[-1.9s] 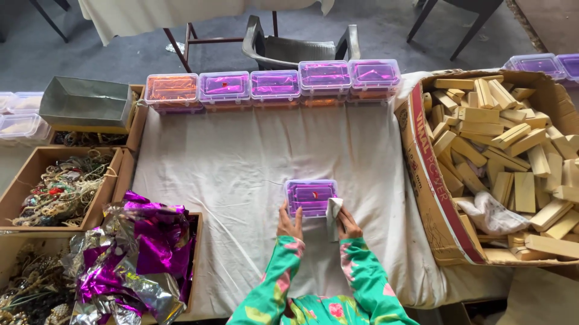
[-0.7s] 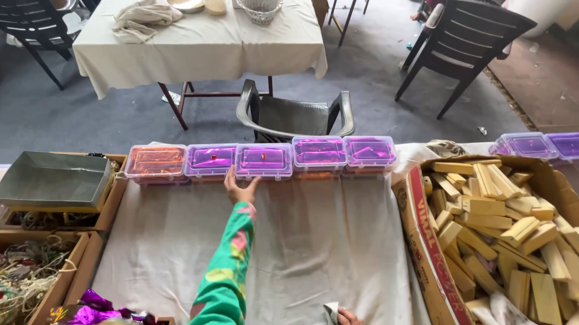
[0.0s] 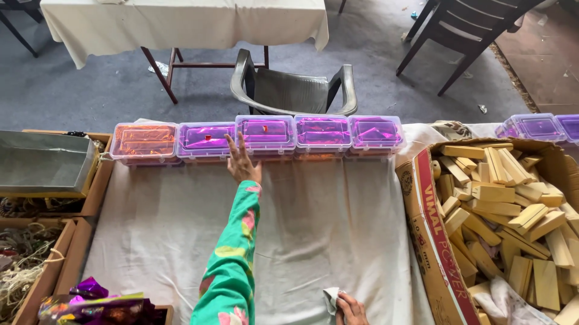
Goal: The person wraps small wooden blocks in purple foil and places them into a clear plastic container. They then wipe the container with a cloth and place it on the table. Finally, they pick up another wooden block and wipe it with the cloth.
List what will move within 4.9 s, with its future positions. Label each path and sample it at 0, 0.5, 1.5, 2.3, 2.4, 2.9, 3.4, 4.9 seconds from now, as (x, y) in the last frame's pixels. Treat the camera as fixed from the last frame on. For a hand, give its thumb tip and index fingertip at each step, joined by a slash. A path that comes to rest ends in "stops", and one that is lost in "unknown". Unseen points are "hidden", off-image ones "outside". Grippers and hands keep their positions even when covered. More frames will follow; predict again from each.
small white wiping cloth: (331, 300) (326, 289) (305, 292) (306, 298) (305, 299) (304, 300) (312, 298) (302, 290)
pale pink cloth: hidden hidden hidden (502, 230) (527, 232) outside outside hidden
right hand: (341, 306)/(337, 297) (334, 298)/(333, 289) (414, 306)/(416, 291) (510, 232)/(515, 227) (573, 233)/(575, 230) outside outside (489, 242)/(502, 236)

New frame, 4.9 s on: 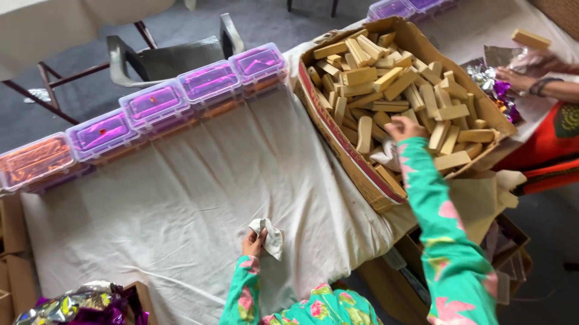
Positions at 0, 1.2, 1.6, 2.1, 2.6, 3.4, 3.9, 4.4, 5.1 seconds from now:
small white wiping cloth: (268, 237) (268, 235) (267, 235) (267, 236) (268, 236) (237, 240) (283, 220) (287, 208) (254, 231)
small wooden block: hidden (412, 121) (401, 117) (381, 127) (374, 123) (232, 213) stops
small wavy wooden block: hidden hidden hidden hidden hidden (230, 222) (246, 228) (262, 223) (262, 220)
left hand: (265, 228)/(266, 224) (264, 228)/(264, 223) (264, 228)/(263, 223) (263, 228)/(262, 222) (265, 229)/(264, 223) (233, 238)/(226, 235) (237, 224)/(226, 215) (257, 239)/(246, 228) (256, 241)/(246, 229)
right hand: (387, 129)/(396, 120) (397, 131)/(415, 115) (390, 127)/(406, 111) (378, 140)/(385, 122) (372, 136)/(379, 118) (234, 231)/(232, 215) (292, 222)/(285, 218) (288, 214)/(284, 202) (268, 227)/(256, 223)

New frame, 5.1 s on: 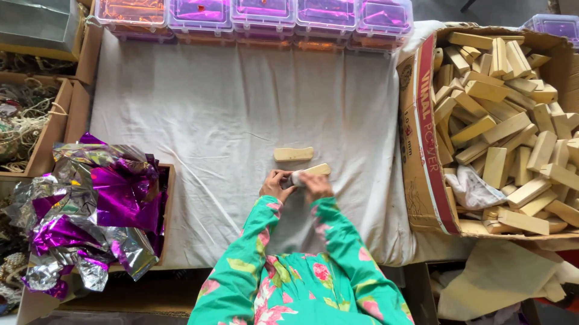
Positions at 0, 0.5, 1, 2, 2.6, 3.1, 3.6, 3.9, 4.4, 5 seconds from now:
small white wiping cloth: (298, 178) (320, 165) (305, 175) (314, 168) (299, 176) (294, 179) (303, 177) (301, 174) (330, 163) (299, 181)
left hand: (297, 188)/(294, 173) (298, 185)/(292, 170) (297, 184)/(293, 169) (300, 186)/(294, 171) (299, 185)/(295, 170) (295, 184)/(295, 170) (300, 186)/(295, 172) (300, 185)/(294, 173) (288, 175)/(288, 175) (300, 188)/(291, 170)
right hand: (312, 181)/(304, 172) (321, 172)/(315, 164) (315, 179)/(310, 172) (320, 175)/(314, 167) (314, 181)/(308, 174) (305, 185)/(299, 178) (315, 180)/(310, 176) (312, 176)/(307, 172) (333, 168)/(333, 157) (318, 183)/(312, 175)

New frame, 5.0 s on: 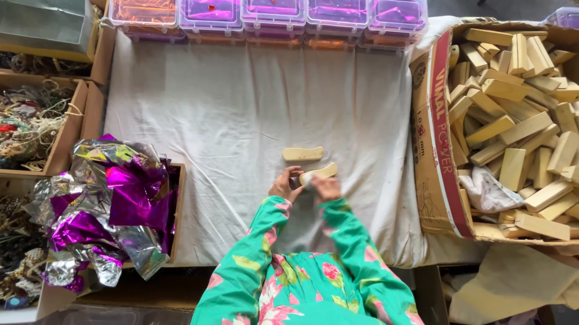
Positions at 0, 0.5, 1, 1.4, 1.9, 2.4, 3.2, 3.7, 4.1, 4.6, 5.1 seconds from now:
small white wiping cloth: (307, 180) (312, 182) (316, 169) (302, 178) (327, 163) (323, 165) (318, 171) (326, 164) (323, 163) (322, 162) (303, 175)
left hand: (307, 188)/(299, 169) (306, 187)/(300, 172) (304, 187)/(299, 172) (301, 184)/(299, 171) (304, 187)/(298, 173) (307, 186)/(301, 172) (299, 187)/(290, 165) (301, 187)/(295, 170) (303, 182)/(298, 167) (300, 177)/(300, 167) (297, 176)/(297, 168)
right hand: (325, 183)/(319, 175) (325, 189)/(318, 180) (319, 178)/(314, 172) (316, 181)/(307, 175) (326, 172)/(321, 165) (327, 172)/(324, 166) (321, 180)/(315, 174) (327, 172)/(322, 165) (329, 169)/(324, 162) (330, 174)/(323, 164) (318, 179)/(310, 170)

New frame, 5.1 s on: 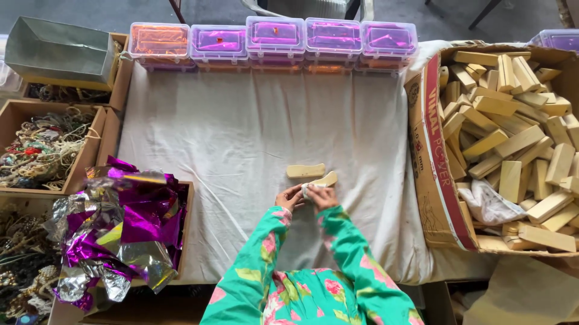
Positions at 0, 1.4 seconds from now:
small white wiping cloth: (308, 190) (329, 182)
small wavy wooden block: (322, 181) (317, 196)
left hand: (302, 191)/(302, 184) (312, 208)/(303, 186)
right hand: (322, 193)/(314, 184) (332, 190)/(326, 182)

